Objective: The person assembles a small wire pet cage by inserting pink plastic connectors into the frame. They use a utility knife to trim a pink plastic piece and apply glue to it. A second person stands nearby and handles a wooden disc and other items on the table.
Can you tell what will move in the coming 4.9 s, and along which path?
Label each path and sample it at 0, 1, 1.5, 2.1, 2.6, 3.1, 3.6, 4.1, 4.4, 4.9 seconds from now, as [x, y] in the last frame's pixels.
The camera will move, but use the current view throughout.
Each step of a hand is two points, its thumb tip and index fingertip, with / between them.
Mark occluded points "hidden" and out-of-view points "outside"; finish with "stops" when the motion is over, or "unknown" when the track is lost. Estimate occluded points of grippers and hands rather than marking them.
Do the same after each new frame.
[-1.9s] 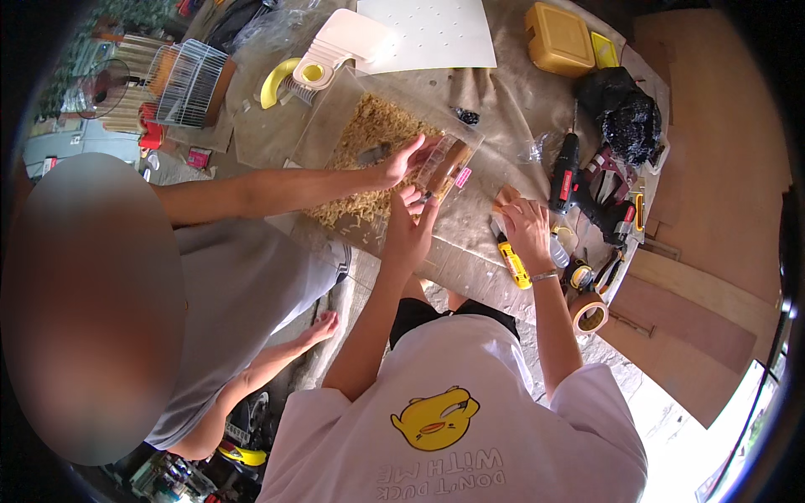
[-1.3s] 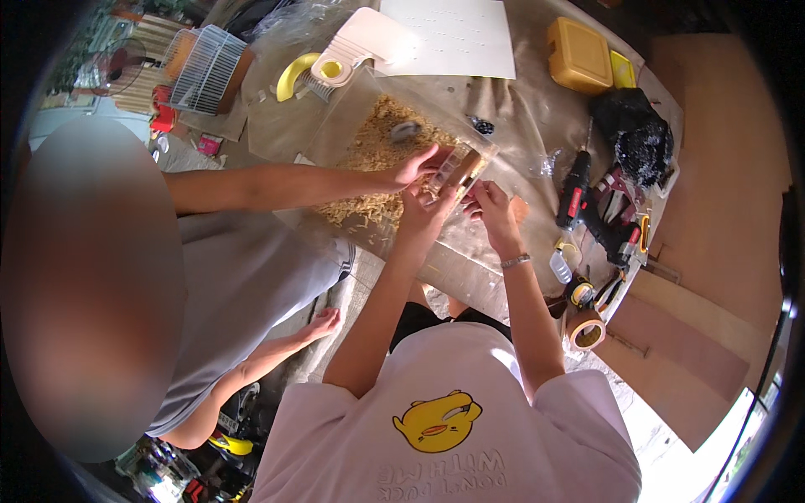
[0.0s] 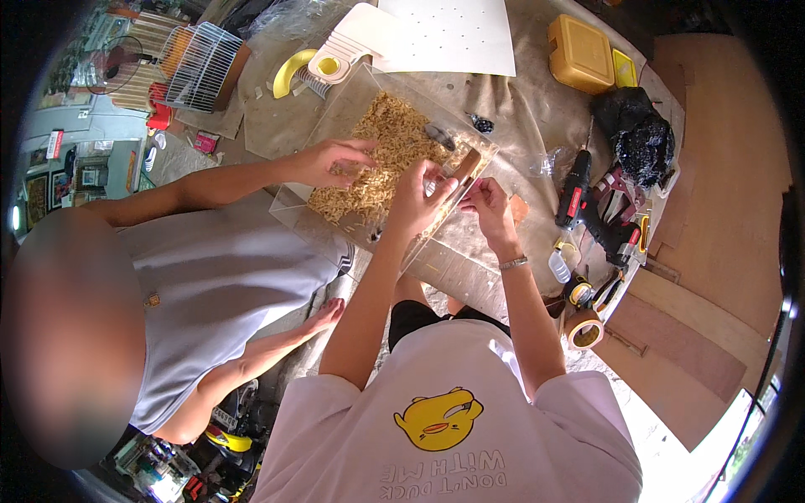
brown and clear hamster wheel: [458, 171] [461, 167] [449, 158] [375, 200] [312, 392] [240, 424] [175, 362] [135, 236] [114, 167] [167, 74]
pink plastic axle pin: [478, 186] [474, 185] [481, 194] [505, 206] [309, 405] [228, 421] [166, 322] [162, 223] [181, 184] [190, 141]
left hand: [456, 182]/[439, 170] [463, 183]/[443, 172] [455, 174]/[436, 165] [330, 225]/[337, 188] [282, 418]/[294, 365] [242, 446]/[231, 426] [173, 384]/[172, 363] [124, 253]/[134, 227] [108, 182]/[115, 161] [159, 86]/[160, 71]
right hand: [471, 184]/[467, 187] [468, 186]/[467, 189] [478, 192]/[475, 197] [504, 206]/[498, 202] [330, 377]/[324, 372] [238, 408]/[240, 406] [176, 317]/[179, 316] [177, 220]/[182, 217] [195, 181]/[201, 181] [200, 141]/[203, 142]

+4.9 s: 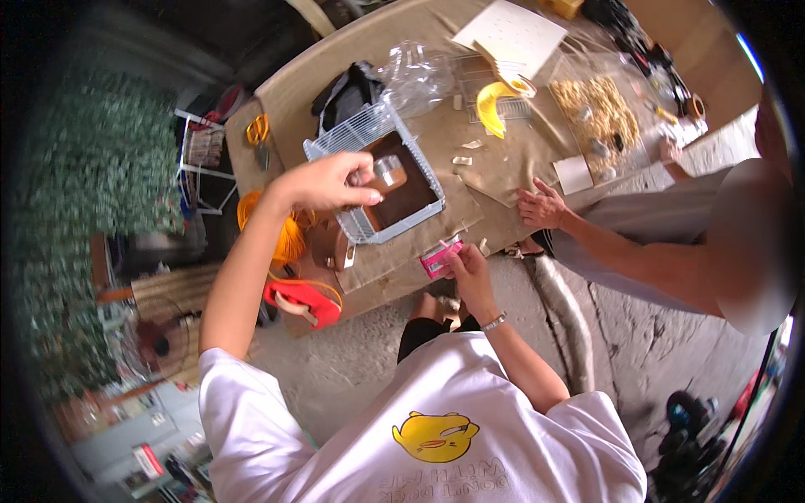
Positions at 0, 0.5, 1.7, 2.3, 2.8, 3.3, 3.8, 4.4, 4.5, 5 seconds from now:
brown and clear hamster wheel: [382, 176] [405, 195] [407, 201] [408, 198] [407, 199] [408, 201] [406, 204] [412, 203] stops
pink plastic axle pin: [452, 253] [426, 231] [412, 229] [414, 226] [413, 225] [409, 221] [414, 224] [423, 229] [425, 231] [425, 244]
left hand: [375, 202]/[355, 185] [408, 190]/[390, 181] [397, 210]/[388, 199] [398, 207]/[386, 196] [396, 208]/[385, 196] [398, 210]/[386, 199] [404, 217]/[391, 204] [415, 209]/[409, 208] [421, 210]/[412, 214] [430, 210]/[407, 223]
right hand: [451, 252]/[449, 254] [424, 234]/[423, 233] [410, 234]/[412, 235] [411, 229]/[410, 231] [412, 228]/[411, 230] [406, 221]/[404, 226] [410, 222]/[408, 225] [421, 230]/[419, 231] stops

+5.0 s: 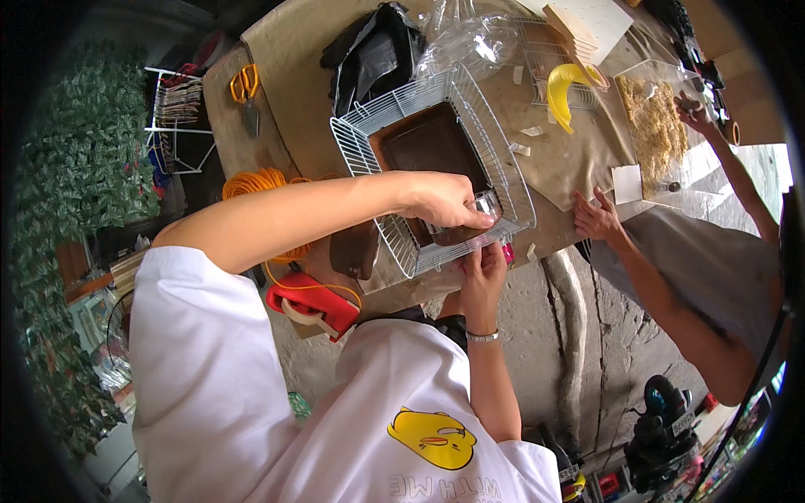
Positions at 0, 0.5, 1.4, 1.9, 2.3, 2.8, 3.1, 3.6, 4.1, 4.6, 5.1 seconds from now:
brown and clear hamster wheel: [470, 214] [474, 217] [464, 222] [479, 212] [480, 212] [482, 214] [482, 217] [482, 212] [445, 197] [443, 202] [442, 204]
pink plastic axle pin: [471, 255] [470, 272] [468, 269] [467, 268] [466, 266] [465, 265] [464, 264] [477, 241] [473, 257] [445, 244] [438, 242]
left hand: [495, 228]/[457, 234] [485, 238]/[457, 224] [433, 228]/[444, 208] [472, 238]/[471, 209] [486, 242]/[481, 232] [476, 242]/[469, 220] [472, 241]/[468, 220] [472, 235]/[466, 212] [446, 224]/[439, 204] [450, 224]/[440, 209] [450, 226]/[437, 213]
right hand: [475, 240]/[470, 237] [477, 242]/[473, 237] [475, 249]/[477, 242] [478, 239]/[469, 239] [475, 237]/[469, 233] [472, 244]/[472, 234] [470, 244]/[469, 235] [472, 245]/[475, 236] [473, 259]/[470, 257] [443, 249]/[440, 251] [435, 245]/[434, 248]

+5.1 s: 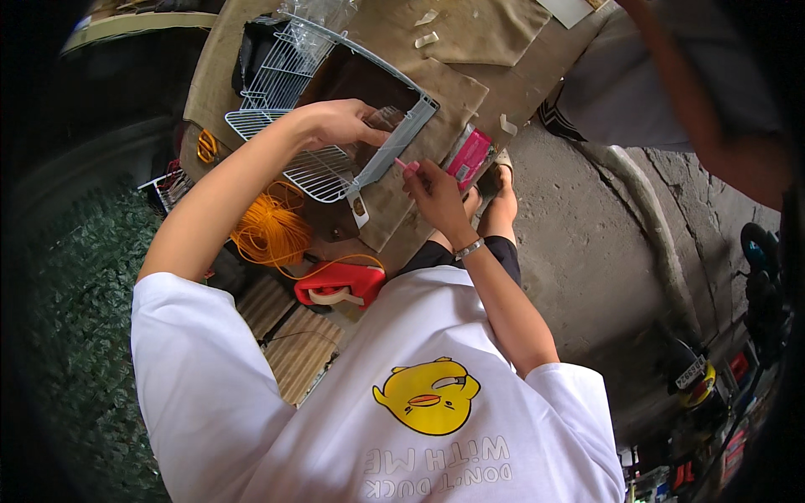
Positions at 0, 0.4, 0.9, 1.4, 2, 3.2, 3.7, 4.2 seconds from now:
pink plastic axle pin: [409, 167] [405, 167] [408, 165] [401, 165] [399, 164] [390, 163] [392, 163] [389, 172]
left hand: [392, 144]/[384, 141] [392, 147]/[387, 142] [386, 146]/[388, 137] [381, 143]/[372, 138] [379, 144]/[374, 136] [376, 148]/[360, 151] [382, 149]/[374, 152] [393, 148]/[377, 148]
right hand: [405, 172]/[411, 176] [404, 171]/[409, 176] [405, 170]/[410, 176] [399, 172]/[401, 177] [397, 170]/[401, 175] [385, 166]/[385, 177] [386, 165]/[391, 174] [379, 178]/[381, 180]

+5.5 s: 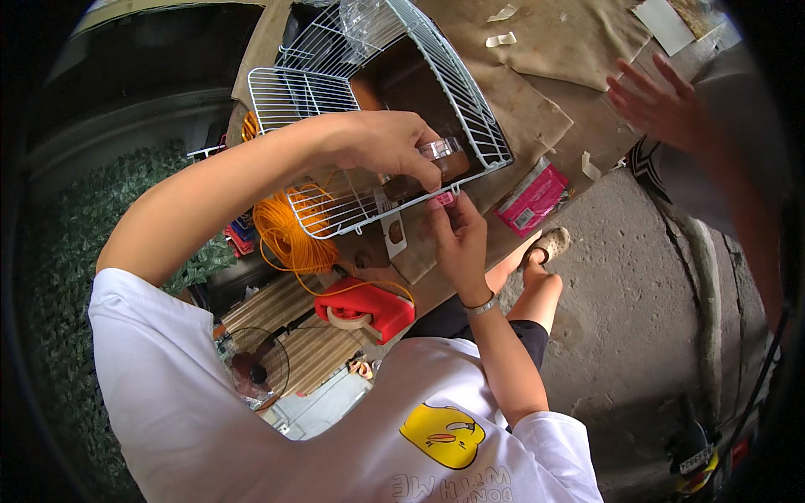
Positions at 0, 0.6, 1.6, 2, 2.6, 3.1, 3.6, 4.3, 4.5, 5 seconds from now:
brown and clear hamster wheel: [434, 163] [435, 162] [257, 288] [331, 344] [420, 393] [454, 378] [435, 355] [452, 365] [452, 385] [456, 383]
pink plastic axle pin: [441, 200] [443, 200] [490, 304] [476, 372] [469, 450] [536, 420] [562, 369] [555, 385] [547, 404] [536, 419]
left hand: [436, 188]/[419, 183] [437, 189]/[409, 177] [266, 340]/[261, 279] [321, 379]/[329, 326] [394, 416]/[419, 359] [441, 393]/[463, 358] [423, 364]/[439, 330] [411, 376]/[441, 327] [397, 402]/[438, 336] [396, 397]/[446, 335]
right hand: [431, 203]/[431, 207] [433, 205]/[435, 205] [474, 316]/[487, 294] [461, 382]/[467, 351] [459, 452]/[457, 436] [531, 430]/[539, 402] [560, 376]/[560, 358] [556, 393]/[567, 366] [541, 411]/[554, 383] [524, 430]/[539, 407]

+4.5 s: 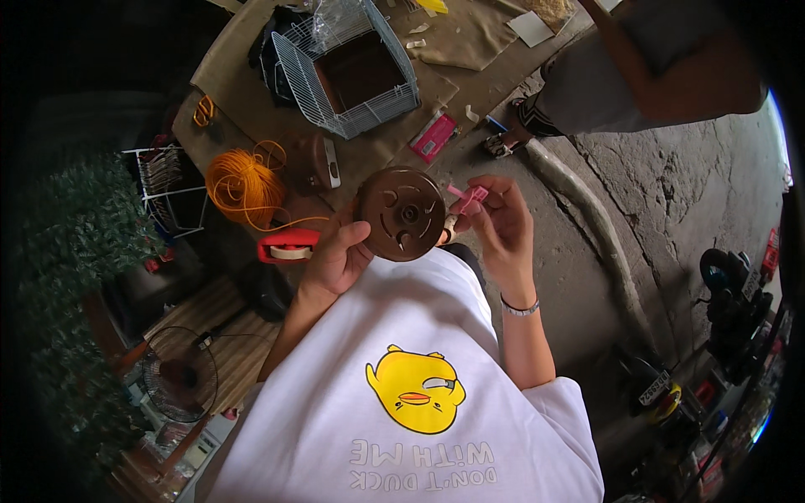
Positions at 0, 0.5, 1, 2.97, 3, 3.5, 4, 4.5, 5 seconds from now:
brown and clear hamster wheel: [400, 214] [403, 210] [406, 213] [431, 255] [428, 256] [411, 262] [406, 260] [391, 233] [397, 251]
pink plastic axle pin: [470, 199] [466, 196] [462, 206] [470, 256] [467, 255] [455, 265] [447, 265] [426, 233] hidden
left hand: [363, 223]/[384, 187] [363, 217]/[389, 185] [366, 220]/[392, 185] [443, 317]/[433, 268] [441, 317]/[432, 267] [408, 273]/[418, 250] [406, 276]/[415, 259] [374, 242]/[386, 221] [322, 222]/[369, 264]
right hand: [469, 203]/[469, 182] [462, 211]/[465, 185] [458, 225]/[462, 181] [451, 275]/[461, 234] [452, 275]/[462, 234] [447, 284]/[450, 245] [433, 282]/[435, 247] [424, 237]/[420, 225] [430, 254]/[426, 242]

